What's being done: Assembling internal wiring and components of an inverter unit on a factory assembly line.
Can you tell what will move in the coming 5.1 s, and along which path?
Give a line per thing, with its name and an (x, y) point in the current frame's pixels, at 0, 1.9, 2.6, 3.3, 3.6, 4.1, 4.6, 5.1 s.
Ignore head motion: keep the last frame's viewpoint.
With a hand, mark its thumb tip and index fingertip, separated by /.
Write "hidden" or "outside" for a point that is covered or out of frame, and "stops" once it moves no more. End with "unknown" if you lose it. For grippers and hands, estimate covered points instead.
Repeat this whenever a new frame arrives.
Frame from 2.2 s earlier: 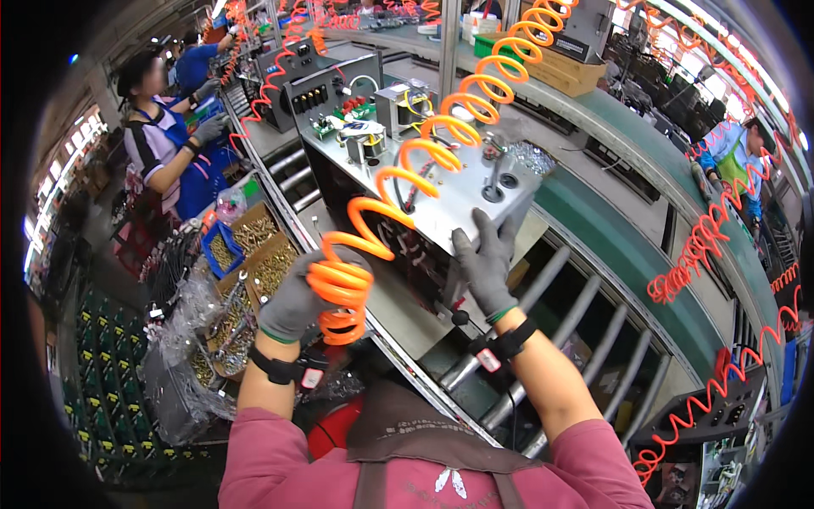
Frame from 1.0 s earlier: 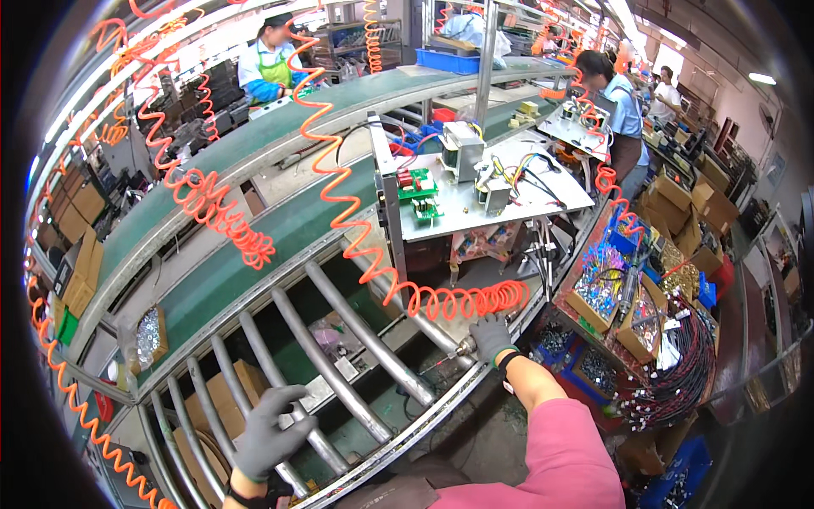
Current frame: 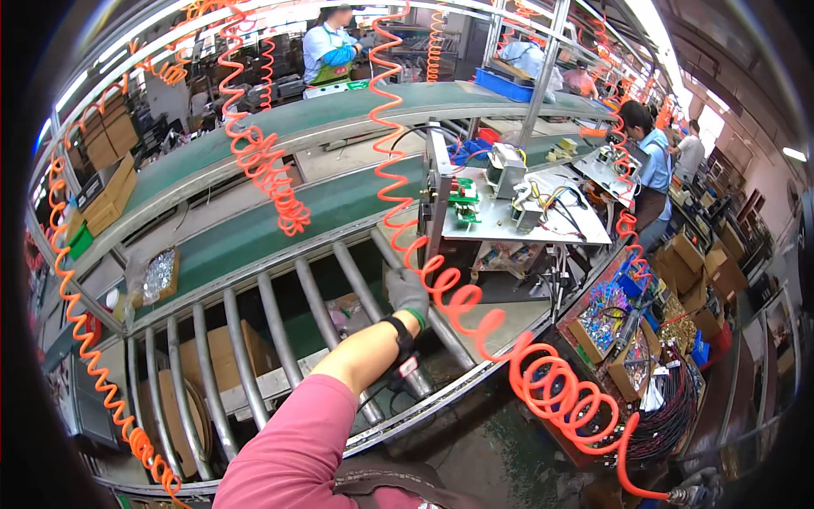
inverter unit with silver top plate: (509, 223) (325, 304) (229, 372) (223, 367) (224, 368) (228, 365) (227, 358) (225, 335)
silver pneumatic screwdriver with red hose: (693, 492) hidden (466, 378) (413, 427) (423, 414) (398, 340) (298, 296) (275, 291)
gray-beige pallet board: (496, 312) (353, 397) (295, 403) (294, 370) stops
left hand: (404, 269)/(402, 273) (191, 304)/(191, 298) (156, 395)/(147, 384) (312, 426)/(289, 414) (319, 398)/(304, 395) (311, 411)/(303, 398) (308, 406)/(289, 400) (284, 377)/(260, 378)

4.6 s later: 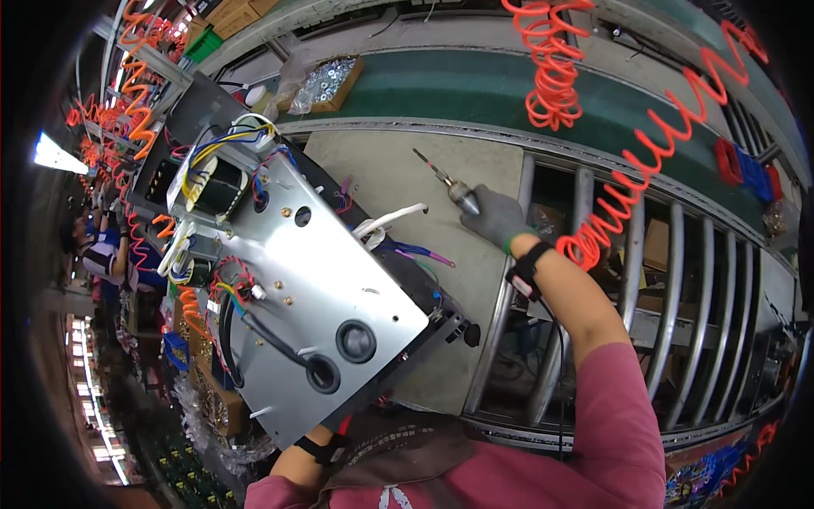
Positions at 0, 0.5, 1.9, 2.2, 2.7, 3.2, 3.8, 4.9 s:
inverter unit with silver top plate: (293, 280) (281, 275) (290, 287) (312, 303) (302, 243) stops
silver pneumatic screwdriver with red hose: (468, 201) (438, 182) (438, 182) (438, 182) hidden hidden hidden hidden
steel wrench: hidden hidden hidden hidden hidden (220, 393) (218, 397) (306, 448)
left hand: (375, 361)/(362, 336) (361, 332)/(332, 313) (361, 277)/(320, 263) (374, 318)/(349, 294) (334, 398)/(330, 377) (222, 406)/(220, 403) (226, 409)/(230, 411) (318, 463)/(315, 436)
right hand: (467, 219)/(477, 200) (455, 256)/(449, 244) (440, 314)/(435, 289) (461, 311)/(472, 279) (433, 354)/(429, 332) (450, 388)/(445, 371) (406, 425)/(400, 417) (331, 446)/(312, 434)

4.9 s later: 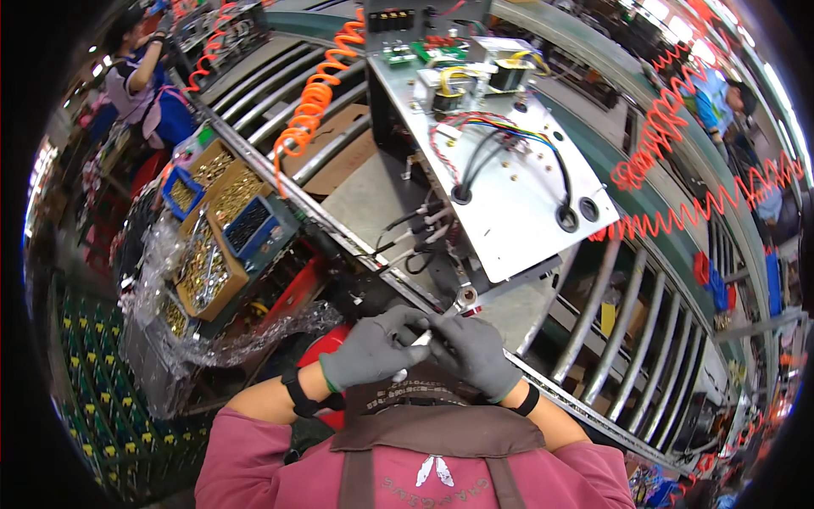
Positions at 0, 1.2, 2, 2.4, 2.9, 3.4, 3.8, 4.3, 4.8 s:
inverter unit with silver top plate: (490, 159) (490, 159) (490, 159) (490, 159) (490, 159) (488, 174) (509, 166) (509, 165) (508, 174)
steel wrench: (435, 327) (479, 276) (470, 317) (294, 324) (205, 263) (202, 270) stops
left hand: (425, 355)/(424, 324) (488, 273)/(475, 257) (458, 341)/(466, 307) (304, 323)/(306, 315) (196, 270)/(193, 269) (353, 285)/(352, 273) (391, 313)/(390, 310) (198, 257)/(196, 254) (197, 217)/(190, 215)
right hand: (438, 340)/(432, 317) (523, 271)/(517, 257) (473, 334)/(465, 332) (495, 312)/(491, 303) (508, 312)/(503, 306) (487, 301)/(486, 300) (508, 305)/(502, 304) (530, 296)/(523, 293) (531, 294)/(528, 286)

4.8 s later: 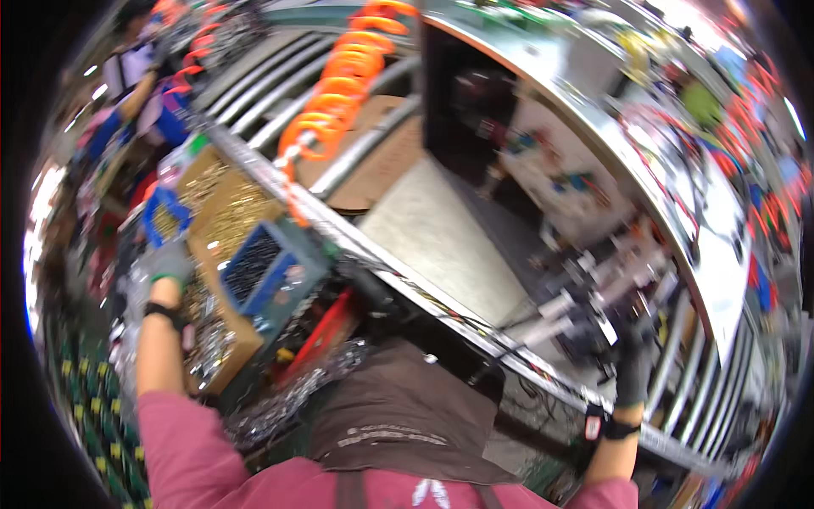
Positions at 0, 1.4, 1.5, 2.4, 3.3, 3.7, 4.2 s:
inverter unit with silver top plate: (598, 178) (620, 192) (620, 192) (604, 165) (585, 133) (595, 143) (595, 143)
black pneumatic driver with orange hose: (362, 282) (362, 282) (362, 282) (362, 282) (362, 282) (362, 282) (364, 261)
long steel wrench: hidden (541, 424) (540, 392) (563, 353) (472, 372) (199, 262) (204, 289)
left hand: (189, 249)/(181, 246) (520, 422)/(516, 420) (526, 404)/(531, 392) (546, 377)/(551, 351) (447, 397)/(459, 367) (202, 291)/(197, 254) (238, 338)/(251, 311)
right hand: (629, 328)/(623, 317) (592, 401)/(592, 382) (614, 385)/(620, 366) (594, 330)/(608, 312) (612, 330)/(622, 308) (460, 393)/(463, 369) (334, 255)/(346, 232)

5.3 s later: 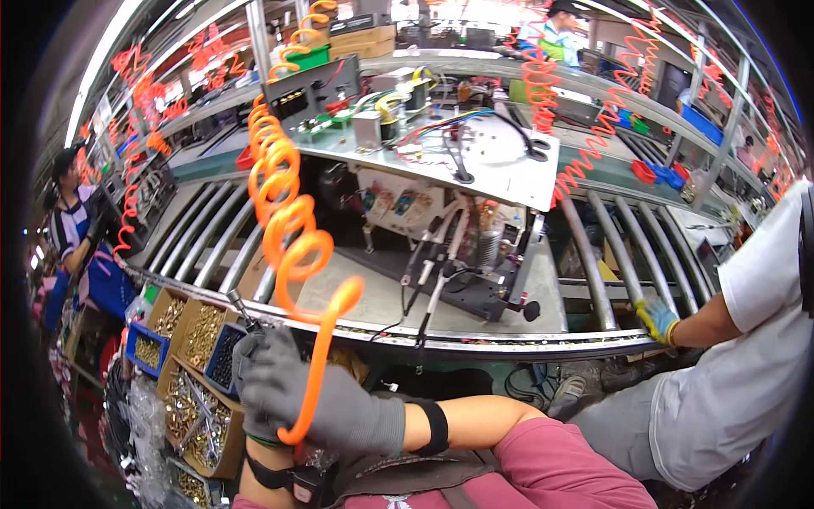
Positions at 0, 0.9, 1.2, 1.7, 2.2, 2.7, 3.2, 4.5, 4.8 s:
inverter unit with silver top plate: (426, 178) (442, 186) (437, 186) (436, 186) (438, 184) (440, 185) (439, 188) (443, 184) (444, 183)
black pneumatic driver with orange hose: (265, 363) (424, 344) (425, 350) (416, 342) (430, 342) (466, 354) (448, 360) (435, 340) (429, 341)
left hand: (247, 336)/(280, 330) (447, 343)/(438, 340) (449, 337)/(442, 333) (456, 318)/(446, 323) (452, 317)/(444, 317) (482, 328)/(468, 332) (464, 348)/(458, 345) (461, 316)/(456, 320) (460, 315)/(456, 320)
right hand: (272, 415)/(247, 387) (500, 281)/(498, 276) stops

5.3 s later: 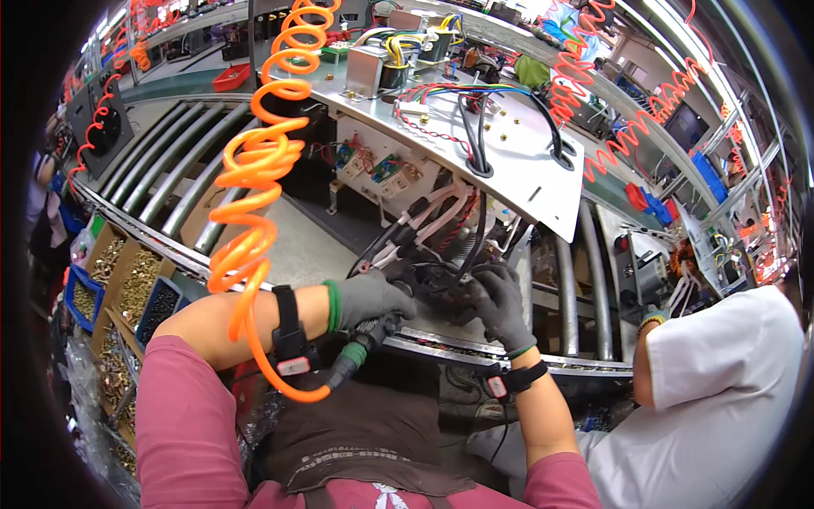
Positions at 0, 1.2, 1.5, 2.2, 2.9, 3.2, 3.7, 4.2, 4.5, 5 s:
inverter unit with silver top plate: (432, 159) (423, 162) (423, 162) (423, 162) (423, 162) (423, 162) (418, 149) (412, 169) (420, 170) (409, 174)
black pneumatic driver with orange hose: (371, 331) (304, 367) (265, 368) (242, 332) (236, 312) (241, 312) hidden hidden hidden hidden
left hand: (414, 314)/(403, 314) (272, 358)/(290, 330) (232, 331)/(269, 324) (236, 293)/(233, 291) (229, 289)/(187, 282) (202, 297)/(183, 291) (255, 156)/(231, 143) (225, 184)/(226, 175) (222, 192)/(227, 182) (229, 200)/(234, 188)
right hand: (475, 286)/(475, 278) (299, 414)/(286, 379) (276, 409)/(265, 404) (287, 386)/(279, 363) (334, 383)/(328, 364) (535, 275)/(531, 266) (480, 265)/(507, 243) (506, 249)/(504, 240) (558, 238)/(556, 237) (567, 224)/(569, 224)

